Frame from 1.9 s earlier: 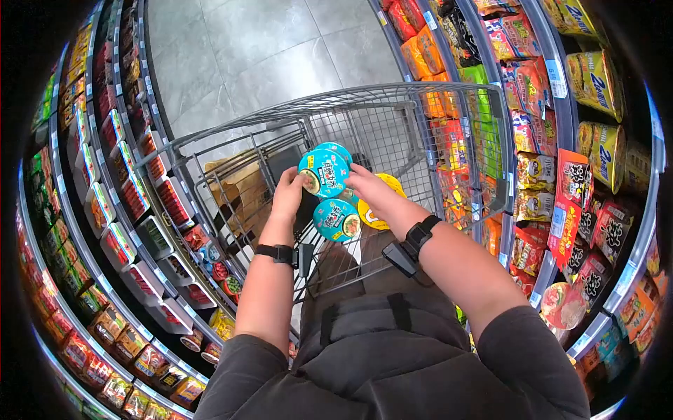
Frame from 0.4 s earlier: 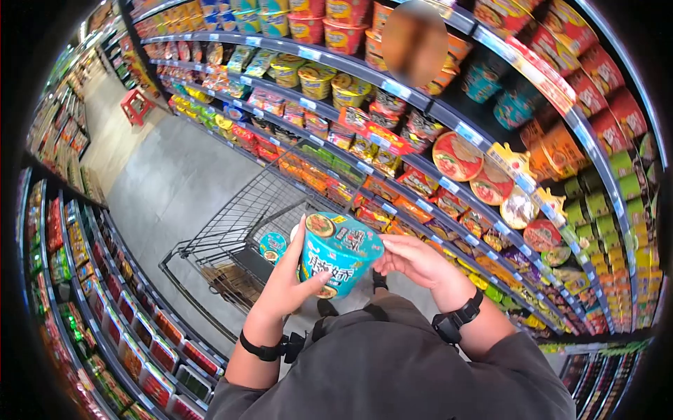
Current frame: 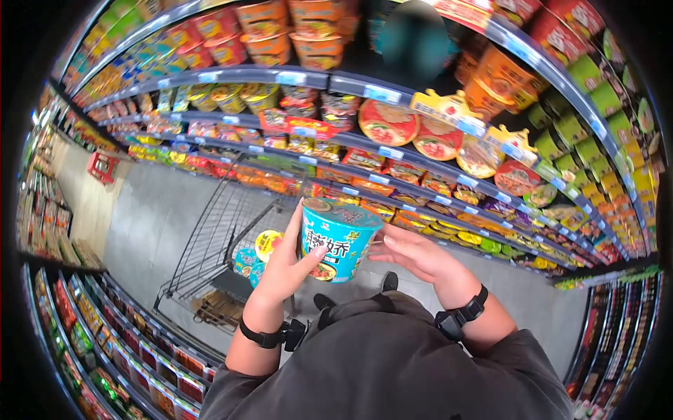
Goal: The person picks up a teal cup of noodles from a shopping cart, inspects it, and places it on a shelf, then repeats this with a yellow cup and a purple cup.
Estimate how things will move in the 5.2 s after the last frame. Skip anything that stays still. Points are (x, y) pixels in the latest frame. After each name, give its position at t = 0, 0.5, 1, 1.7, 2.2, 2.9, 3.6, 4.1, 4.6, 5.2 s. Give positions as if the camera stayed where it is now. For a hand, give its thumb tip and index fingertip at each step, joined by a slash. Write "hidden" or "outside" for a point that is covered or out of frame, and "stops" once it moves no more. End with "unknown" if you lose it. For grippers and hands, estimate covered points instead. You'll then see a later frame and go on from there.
teal noodle cup: (336, 239) (458, 202) (457, 169) (398, 60) (384, 60) (376, 55) stops
left hand: (326, 251)/(305, 203) (456, 219)/(433, 175) (458, 202)/(436, 147) (394, 79)/(368, 40) (381, 73)/(356, 42) (382, 85)/(359, 47) (358, 201)/(332, 173) (262, 279)/(226, 262) (189, 353)/(165, 348) (194, 351)/(174, 344)
right hand: (386, 239)/(364, 225) (501, 221)/(479, 196) (499, 198)/(481, 167) unknown

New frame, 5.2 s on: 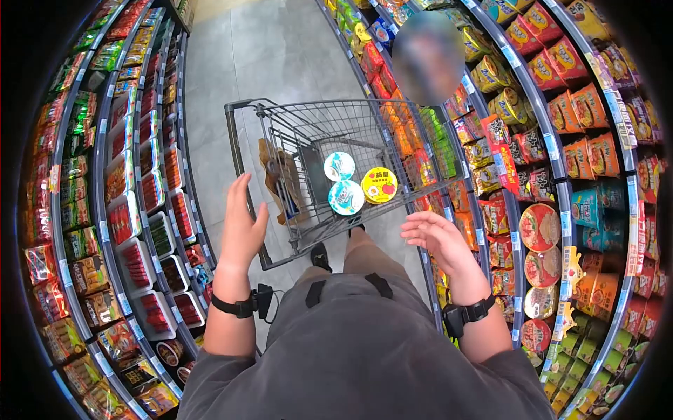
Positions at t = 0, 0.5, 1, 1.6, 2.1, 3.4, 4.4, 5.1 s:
teal noodle cup: (346, 197) (346, 197) (348, 195) (341, 189) (336, 172) (534, 273) (579, 267) (596, 252)
left hand: (261, 204)/(248, 173) (313, 178)/(309, 161) (341, 195)/(335, 194) (335, 180)/(329, 177) (309, 180)/(304, 149) (530, 301)/(542, 234) (573, 291)/(594, 253) (599, 259)/(615, 240)
right hand: (422, 224)/(410, 218) (388, 184)/(380, 184) (353, 204)/(350, 205) (358, 199)/(347, 198) (376, 177)/(357, 173) (559, 323)/(556, 292) (578, 320)/(586, 291) (597, 294)/(606, 275)

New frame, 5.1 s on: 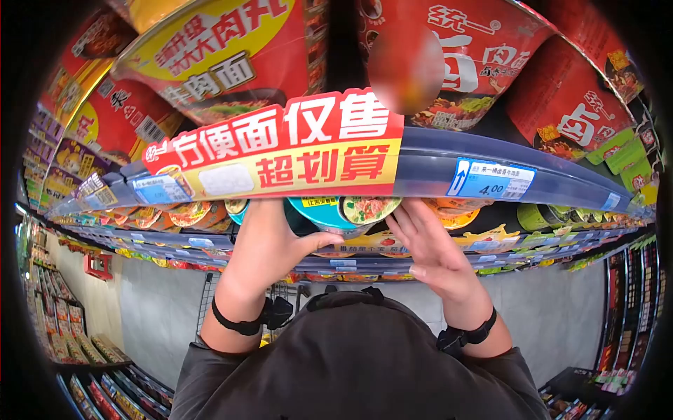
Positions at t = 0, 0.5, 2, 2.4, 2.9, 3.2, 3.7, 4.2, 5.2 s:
left hand: (338, 239)/(308, 171) (331, 225)/(321, 179) (306, 359)/(318, 337) (283, 400)/(286, 388) outside outside outside (211, 417)/(210, 409) (255, 367)/(251, 361)
right hand: (413, 274)/(405, 190) (408, 265)/(406, 197) (460, 324)/(437, 305) (415, 340)/(400, 332) (296, 409)/(291, 405) outside outside (226, 357)/(226, 359) (258, 352)/(264, 351)

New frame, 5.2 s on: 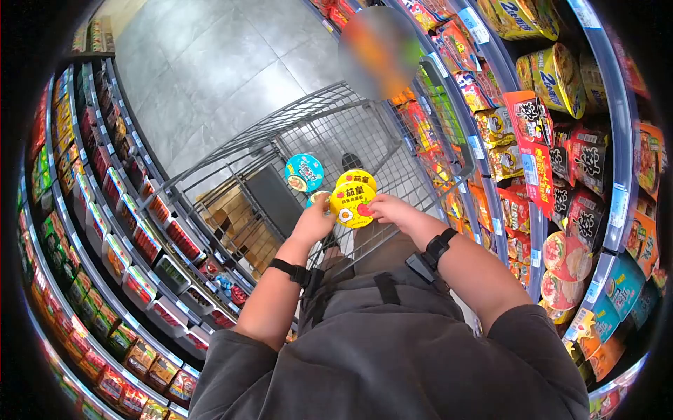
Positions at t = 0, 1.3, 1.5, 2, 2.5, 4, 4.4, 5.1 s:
yellow noodle cup: (353, 205) (362, 346) (393, 357) (476, 368) (517, 377) (580, 360) (580, 354) (581, 349)
left hand: (334, 214)/(327, 195) (350, 406)/(345, 374) (382, 415)/(402, 379) (473, 406)/(511, 378) (511, 403)/(542, 382) (575, 377)/(592, 362) (575, 366)/(591, 353) (575, 361)/(590, 352)
right hand: (367, 206)/(366, 206) (396, 393)/(388, 371) (427, 398)/(417, 383) (488, 394)/(483, 385) (514, 404)/(518, 390) (564, 391)/(579, 378) (565, 383)/(581, 376) (563, 375)/(579, 368)

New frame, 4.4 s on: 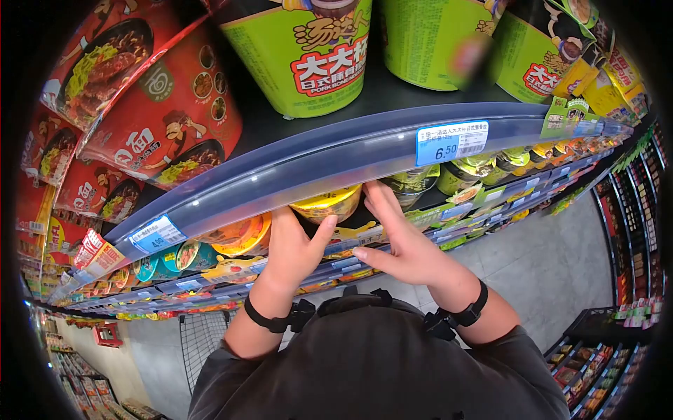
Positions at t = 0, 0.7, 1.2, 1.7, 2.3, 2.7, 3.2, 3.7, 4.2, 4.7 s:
left hand: (333, 218)/(301, 183) (329, 218)/(300, 189) (333, 228)/(300, 196) (334, 239)/(305, 205) (328, 239)/(297, 203) (331, 260)/(280, 224) (286, 343)/(284, 320) (279, 384)/(284, 383) outside outside
right hand: (356, 252)/(370, 171) (356, 251)/(367, 178) (361, 255)/(368, 186) (362, 252)/(367, 190) (376, 252)/(380, 195) (399, 285)/(388, 238) (441, 323)/(430, 307) (422, 329)/(410, 320) (299, 380)/(289, 376) (235, 419)/(231, 417)

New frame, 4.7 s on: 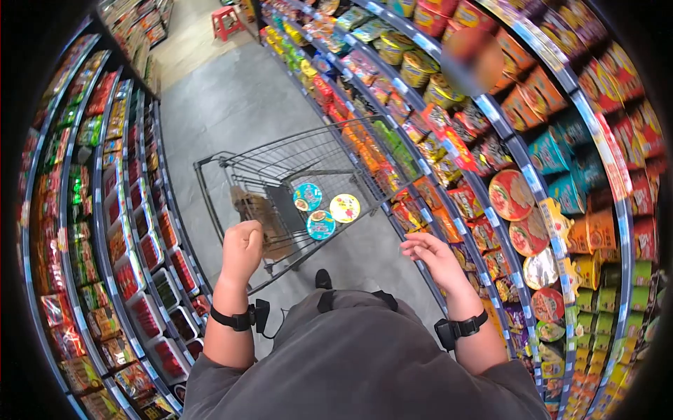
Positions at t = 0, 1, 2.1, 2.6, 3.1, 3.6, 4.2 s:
yellow noodle cup: (345, 208) (345, 208) (346, 204) (348, 202) (341, 186) (320, 176) (346, 211)
left hand: (256, 231)/(253, 240) (234, 226)/(233, 235) (340, 212)/(339, 208) (338, 204)/(340, 204) (329, 193)/(330, 186) (295, 190)/(297, 166) (332, 241)/(326, 179)
right hand: (417, 248)/(407, 238) (356, 180)/(348, 179) (350, 203)/(351, 208) (355, 202)/(354, 205) (349, 187)/(349, 191) (347, 174)/(347, 182) (390, 210)/(391, 223)

